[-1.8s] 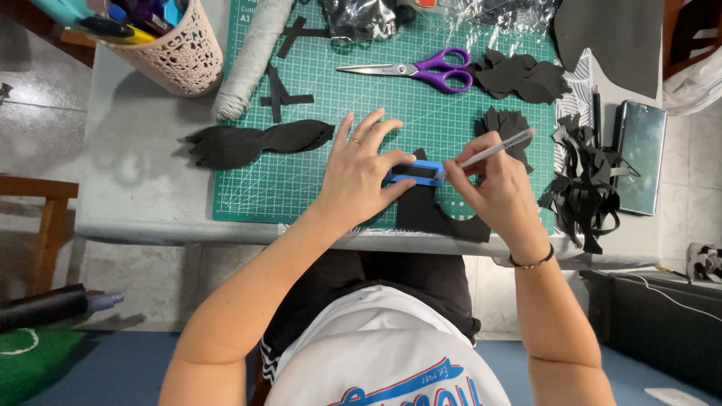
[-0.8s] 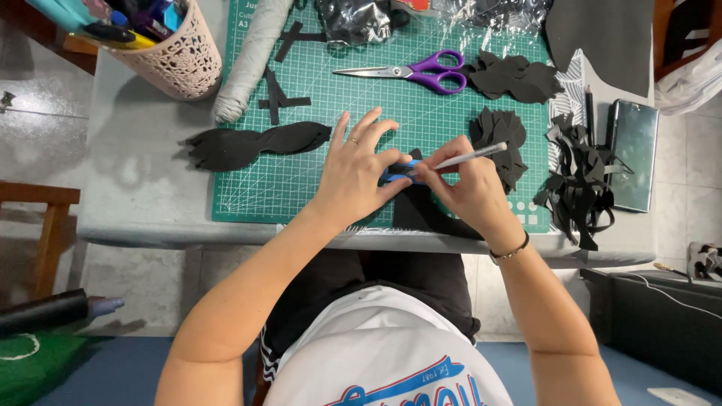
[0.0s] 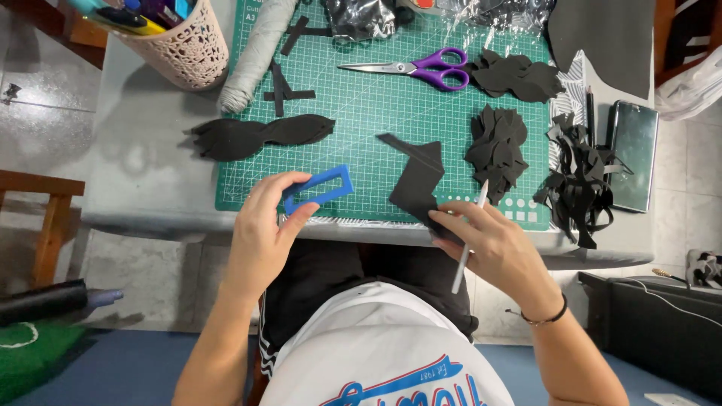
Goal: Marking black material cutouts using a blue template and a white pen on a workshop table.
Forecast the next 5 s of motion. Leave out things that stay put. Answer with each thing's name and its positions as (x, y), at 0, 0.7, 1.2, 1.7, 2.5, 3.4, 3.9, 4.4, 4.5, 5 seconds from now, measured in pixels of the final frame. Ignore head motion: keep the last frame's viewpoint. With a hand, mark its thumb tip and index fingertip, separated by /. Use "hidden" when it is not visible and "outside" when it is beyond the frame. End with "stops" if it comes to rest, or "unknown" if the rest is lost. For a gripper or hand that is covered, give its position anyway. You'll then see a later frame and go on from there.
blue rectangular template: (318, 191) (384, 171) (390, 158) (385, 158) (380, 159) stops
white pen: (470, 237) (448, 185) (443, 161) (439, 160) (434, 159) (434, 158) (490, 153) (454, 152) (450, 153) (435, 156)
irregular black foam scrap: (420, 186) (392, 187) (391, 178) (385, 183) stops
left hand: (318, 204)/(308, 177) (381, 184)/(373, 157) (409, 231)/(406, 205) (368, 196)/(361, 169) (384, 177)/(366, 140) (383, 168)/(371, 145) stops
right hand: (436, 235)/(431, 215) (410, 189)/(411, 152) (411, 170)/(412, 142) (406, 169)/(406, 144) (397, 172)/(398, 144) (398, 170)/(398, 145) (460, 135)/(442, 141) (415, 152)/(434, 151) (409, 152)/(428, 153) (398, 156)/(411, 154)

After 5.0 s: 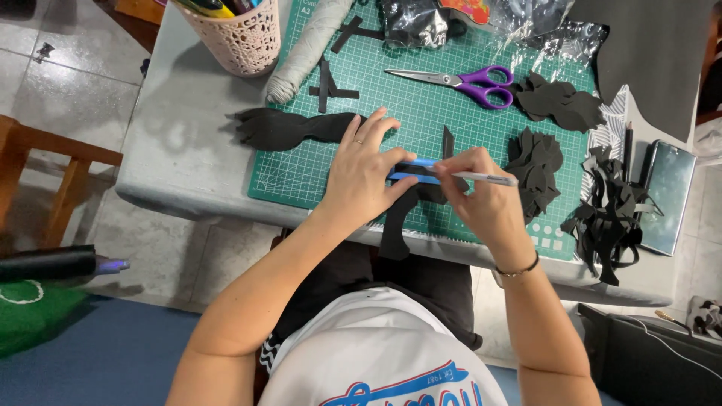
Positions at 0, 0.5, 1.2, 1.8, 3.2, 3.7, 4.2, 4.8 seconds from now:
white pen: (474, 176) (478, 158) (461, 163) (457, 159) (473, 184) (473, 182) (473, 183) (500, 185)
right hand: (436, 171)/(451, 171) (434, 159)/(455, 158) (416, 165)/(440, 162) (423, 165)/(439, 164) (435, 194)/(440, 171) (435, 193)/(439, 169) (435, 194)/(439, 170) (476, 182)/(461, 162)

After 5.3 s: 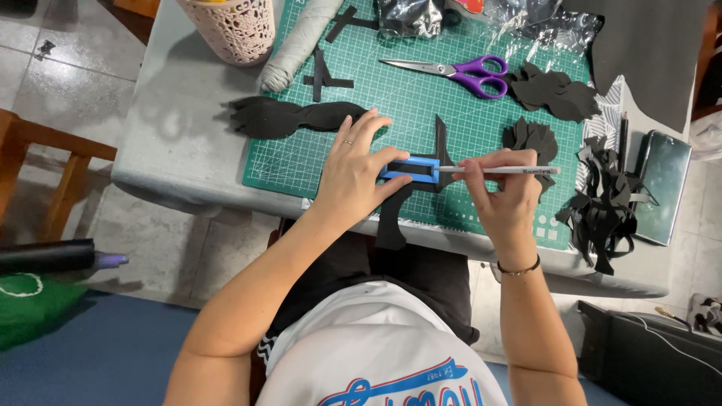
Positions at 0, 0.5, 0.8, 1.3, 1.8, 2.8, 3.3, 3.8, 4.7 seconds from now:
white pen: (498, 169) (447, 172) (475, 168) (479, 151) (478, 145) (501, 168) (479, 153) (475, 165) (481, 164)
left hand: (411, 178)/(404, 156) (410, 177)/(403, 156) (411, 177)/(403, 157) (412, 176)/(403, 157) (411, 177)/(403, 158) (410, 176)/(404, 155) (416, 174)/(406, 132) (409, 179)/(399, 149) (404, 183)/(391, 130)
right hand: (468, 161)/(489, 165) (414, 163)/(433, 166) (435, 162)/(452, 166) (442, 147)/(459, 149) (444, 148)/(460, 150) (466, 153)/(465, 137) (439, 169)/(443, 146) (435, 181)/(440, 157) (438, 178)/(446, 152)

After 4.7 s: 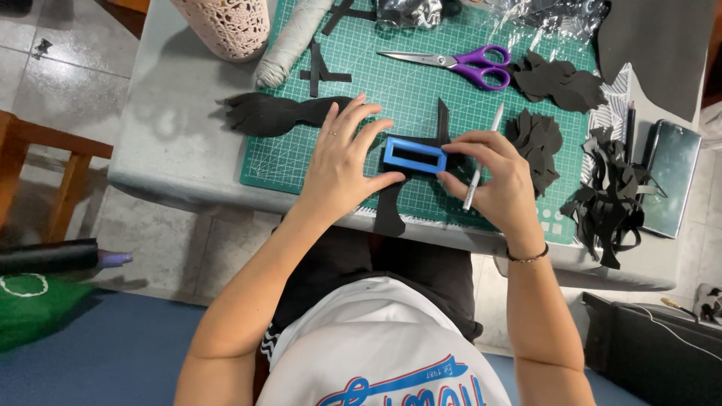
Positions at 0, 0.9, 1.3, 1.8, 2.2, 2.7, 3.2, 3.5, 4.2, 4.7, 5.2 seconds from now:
blue rectangular template: (415, 156) (407, 163) (408, 161) (408, 164) (409, 163) (406, 162) (410, 163) (404, 160) (410, 165) (502, 141) (524, 184)
white pen: (483, 158) (476, 158) (471, 158) (527, 151) (487, 167) (459, 166) (489, 151) (458, 144) (463, 160) (556, 168) (572, 218)
irregular black foam scrap: (406, 174) (406, 174) (406, 174) (406, 174) (406, 174) (406, 174) (406, 174) (406, 174) (406, 174) (406, 174) (419, 164)
left hand: (404, 178)/(390, 124) (402, 170)/(394, 148) (410, 171)/(399, 149) (411, 170)/(403, 149) (411, 171)/(403, 149) (411, 171)/(403, 149) (410, 171)/(402, 150) (411, 170)/(402, 150) (410, 178)/(401, 148) (369, 165)/(378, 151) (374, 224)/(394, 204)
right hand: (439, 173)/(447, 145) (433, 175)/(439, 147) (430, 175)/(435, 152) (493, 140)/(496, 141) (453, 156)/(475, 162) (429, 155)/(443, 160) (456, 150)/(470, 152) (426, 146)/(443, 145) (436, 167)/(433, 140) (507, 166)/(523, 148) (525, 208)/(541, 192)

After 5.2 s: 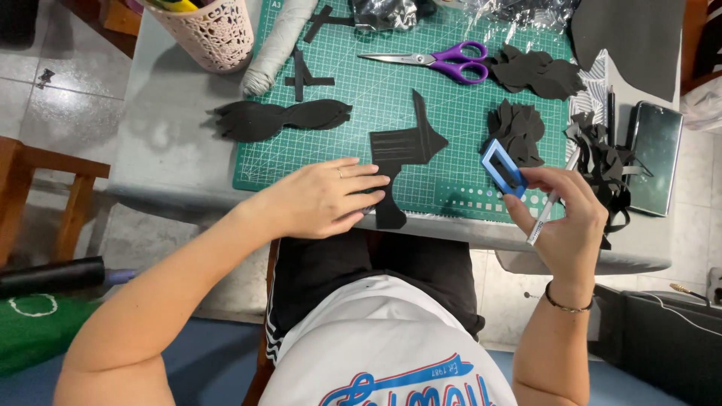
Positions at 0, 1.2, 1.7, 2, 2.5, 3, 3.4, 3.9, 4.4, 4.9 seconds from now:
blue rectangular template: (504, 168) (484, 170) (431, 192) (414, 197) stops
white pen: (553, 197) (536, 192) (487, 185) (466, 191) (465, 187) (465, 188) (465, 188) (464, 186) (465, 186) (512, 183)
irregular black foam scrap: (399, 155) (415, 176) (385, 166) stops
left hand: (364, 218)/(382, 197) (433, 239)/(424, 204) (397, 211)/(390, 182) (398, 209)/(396, 177) (396, 203)/(395, 179) (406, 203)/(397, 178) (406, 207)/(399, 174) (403, 206)/(396, 177) (404, 201)/(398, 180) (408, 202)/(401, 182)
right hand: (507, 191)/(522, 174) (489, 191)/(502, 169) (447, 202)/(449, 180) (428, 207)/(430, 184) (427, 205)/(431, 182) (426, 204)/(430, 183) (426, 204)/(430, 181) (424, 202)/(428, 181) (425, 204)/(430, 182) (491, 177)/(483, 165)

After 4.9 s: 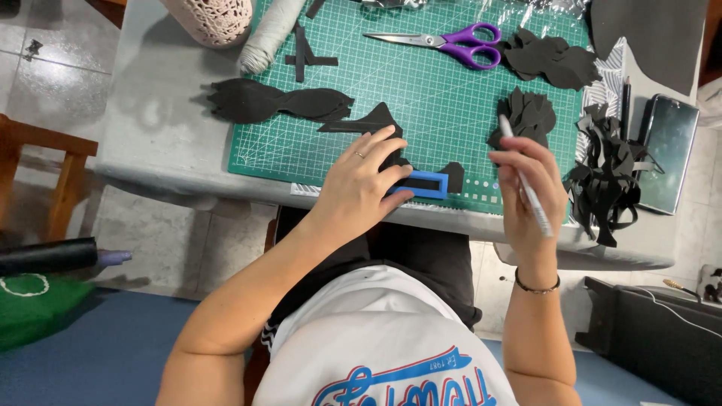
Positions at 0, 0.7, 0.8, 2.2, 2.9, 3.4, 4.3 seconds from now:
blue rectangular template: (419, 184) (420, 185) (417, 185) (408, 189) (418, 185) (474, 174) (443, 188)
white pen: (525, 177) (481, 201) (459, 198) (457, 180) (478, 181) (539, 181) (504, 187)
left hand: (413, 194)/(407, 172) (412, 193)/(408, 171) (413, 193)/(407, 173) (411, 192)/(409, 171) (413, 195)/(409, 169) (415, 207)/(410, 155) (429, 196)/(430, 175)
right hand: (503, 170)/(495, 157) (444, 186)/(467, 192) (423, 184)/(445, 188) (419, 178)/(441, 178) (434, 200)/(440, 172) (488, 189)/(497, 165) (460, 201)/(464, 176)

